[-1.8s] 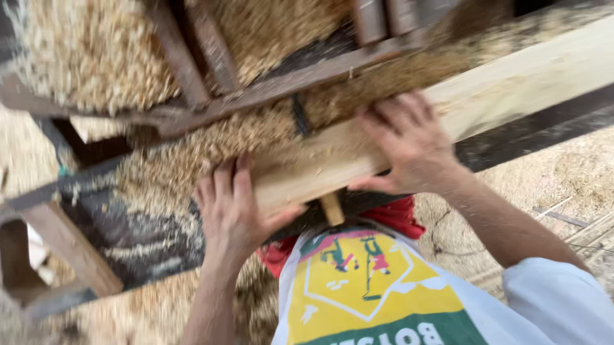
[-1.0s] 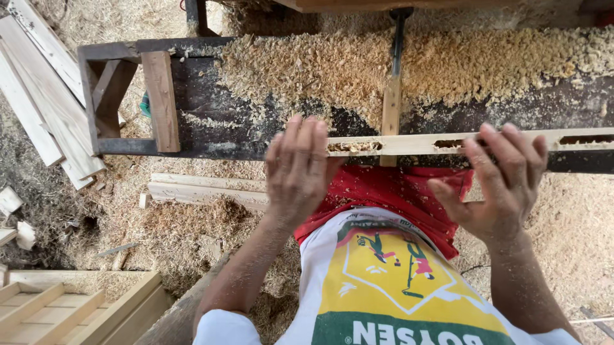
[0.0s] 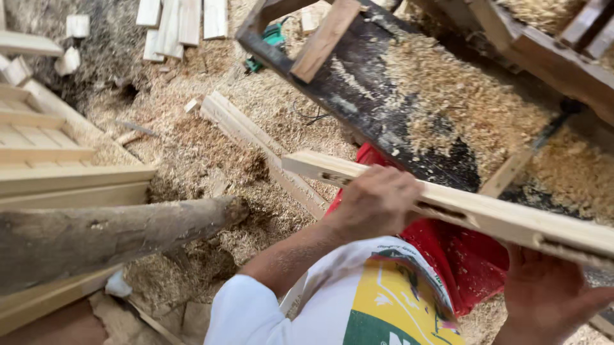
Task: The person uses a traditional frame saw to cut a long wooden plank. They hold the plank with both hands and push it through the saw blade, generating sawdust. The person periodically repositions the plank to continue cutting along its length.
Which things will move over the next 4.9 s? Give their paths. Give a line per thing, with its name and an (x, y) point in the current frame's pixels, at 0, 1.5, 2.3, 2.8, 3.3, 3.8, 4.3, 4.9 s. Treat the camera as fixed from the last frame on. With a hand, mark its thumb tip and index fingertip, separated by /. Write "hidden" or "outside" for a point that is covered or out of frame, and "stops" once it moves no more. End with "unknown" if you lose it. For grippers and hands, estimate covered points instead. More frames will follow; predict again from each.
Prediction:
pale wooden plank with pencil marks: (261, 161) (285, 148) (305, 178) (249, 164) (255, 164) (306, 156) (448, 177) (430, 159)
left hand: (420, 204)/(410, 195) (319, 175)/(311, 179) (345, 206)/(340, 208) (303, 202)/(317, 199) (258, 185)/(288, 183) (288, 158)/(292, 154) (421, 177)/(421, 169) (338, 196)/(362, 202)
right hand: (609, 291)/(558, 225) (435, 221)/(438, 217) (449, 248)/(452, 240) (317, 236)/(312, 201) (307, 202)/(315, 192) (452, 223)/(452, 204) outside (581, 267)/outside

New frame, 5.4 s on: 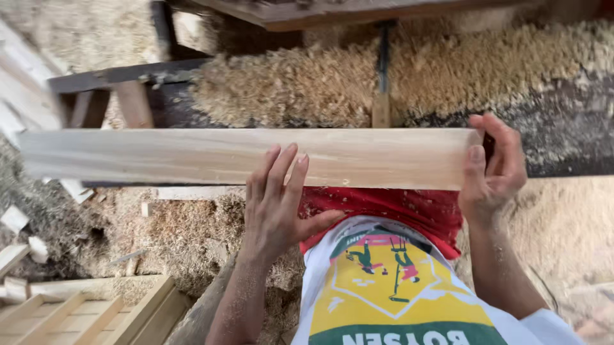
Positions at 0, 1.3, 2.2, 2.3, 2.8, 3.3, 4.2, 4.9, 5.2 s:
pale wooden plank with pencil marks: (254, 157) (282, 109) (276, 104) (274, 105) (271, 101) (258, 101) (261, 110) (285, 101) (283, 98)
left hand: (341, 216)/(302, 160) (334, 155)/(296, 112) (331, 148)/(295, 103) (333, 148)/(293, 103) (334, 145)/(294, 98) (334, 141)/(292, 90) (340, 151)/(298, 98) (334, 145)/(296, 105) (333, 140)/(297, 101)
right hand: (475, 149)/(485, 125) (450, 101)/(452, 94) (450, 98)/(454, 92) (448, 97)/(451, 93) (452, 92)/(453, 86) (449, 91)/(448, 81) (451, 96)/(453, 89) (457, 95)/(461, 97) (456, 86)/(460, 90)

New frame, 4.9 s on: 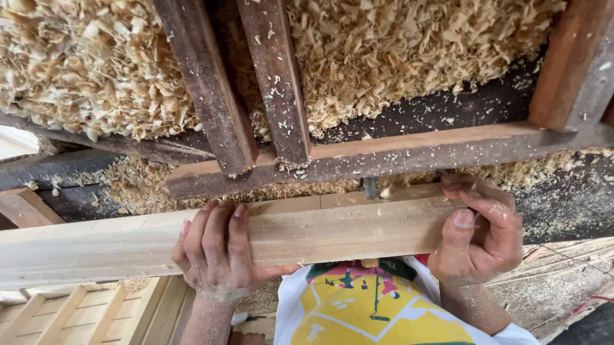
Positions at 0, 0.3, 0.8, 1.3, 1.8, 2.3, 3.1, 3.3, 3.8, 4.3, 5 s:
pale wooden plank with pencil marks: (216, 238) (210, 236) (210, 233) (209, 244) (217, 242) (219, 237) (214, 264) (219, 260) (221, 250) (219, 244) (221, 267)
left hand: (297, 263)/(236, 205) (295, 259)/(236, 201) (300, 252)/(230, 193) (298, 267)/(238, 207) (300, 262)/(238, 209) (303, 257)/(237, 202) (307, 283)/(246, 225) (305, 277)/(245, 218) (307, 270)/(241, 213) (307, 260)/(236, 205) (308, 290)/(250, 228)
right hand: (464, 211)/(469, 199) (465, 204)/(470, 193) (472, 186)/(482, 169) (460, 222)/(469, 207) (465, 214)/(474, 204) (473, 202)/(479, 189) (462, 236)/(474, 224) (466, 228)/(474, 215) (475, 217)/(483, 207) (484, 195)/(493, 182) (473, 241)/(483, 229)

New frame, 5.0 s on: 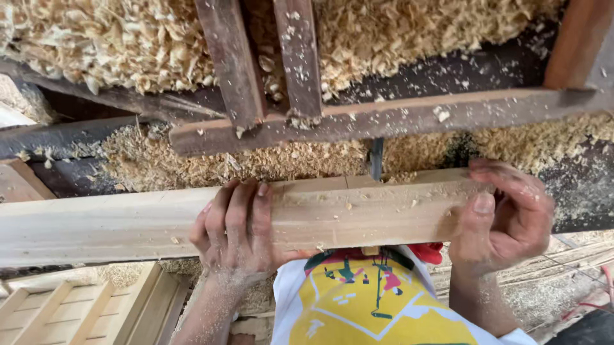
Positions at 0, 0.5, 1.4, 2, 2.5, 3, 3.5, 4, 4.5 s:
pale wooden plank with pencil marks: (230, 220) (236, 208) (234, 221) (241, 214) (244, 210) (236, 234) (246, 218) (250, 218) (247, 226)
left hand: (316, 250)/(259, 185) (322, 237)/(258, 177) (326, 250)/(269, 185) (326, 244)/(265, 182) (329, 235)/(264, 177) (332, 257)/(271, 194) (329, 248)/(270, 188) (329, 242)/(272, 185) (336, 250)/(268, 190)
right hand: (487, 192)/(497, 184) (484, 178)/(497, 171) (488, 197)/(502, 185) (489, 193)/(507, 180) (500, 177)/(516, 164) (501, 201)/(515, 186) (494, 196)/(512, 183) (510, 188)/(528, 176) (517, 197)/(533, 178)

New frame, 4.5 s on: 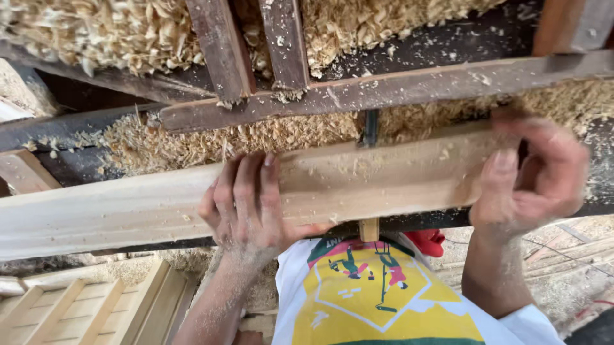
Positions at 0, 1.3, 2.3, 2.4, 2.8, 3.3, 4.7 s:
pale wooden plank with pencil marks: (245, 196) (253, 191) (243, 191) (251, 181) (256, 174) (236, 191) (225, 201)
left hand: (332, 221)/(265, 164) (331, 216)/(275, 161) (329, 221)/(277, 157) (330, 214)/(270, 150) (327, 208)/(266, 151) (323, 212)/(264, 153) (309, 228)/(234, 159)
right hand: (505, 161)/(522, 144) (502, 161)/(521, 149) (511, 160)/(527, 147) (500, 168)/(518, 158) (492, 167)/(504, 155) (471, 147)/(486, 141) (456, 156)/(472, 151)

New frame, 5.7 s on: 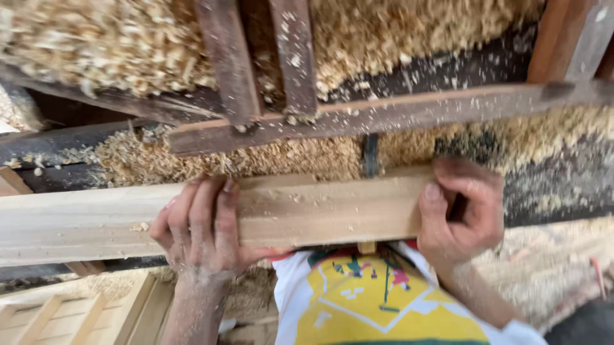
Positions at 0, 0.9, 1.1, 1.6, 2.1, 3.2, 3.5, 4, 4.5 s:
pale wooden plank with pencil marks: (211, 217) (236, 207) (231, 216) (217, 210) (198, 249) (291, 229) (291, 218) (290, 211) (290, 211)
left hand: (297, 247)/(230, 181) (341, 228)/(273, 168) (334, 234)/(271, 175) (310, 241)/(235, 171) (335, 264)/(264, 203) (295, 257)/(223, 192) (288, 242)/(217, 182) stops
right hand: (433, 175)/(442, 174) (458, 184)/(489, 163) (457, 167)/(483, 149) (421, 186)/(447, 175) (456, 200)/(482, 178) (403, 256)/(464, 182) (405, 245)/(466, 172) (402, 241)/(464, 170) (405, 236)/(469, 169)

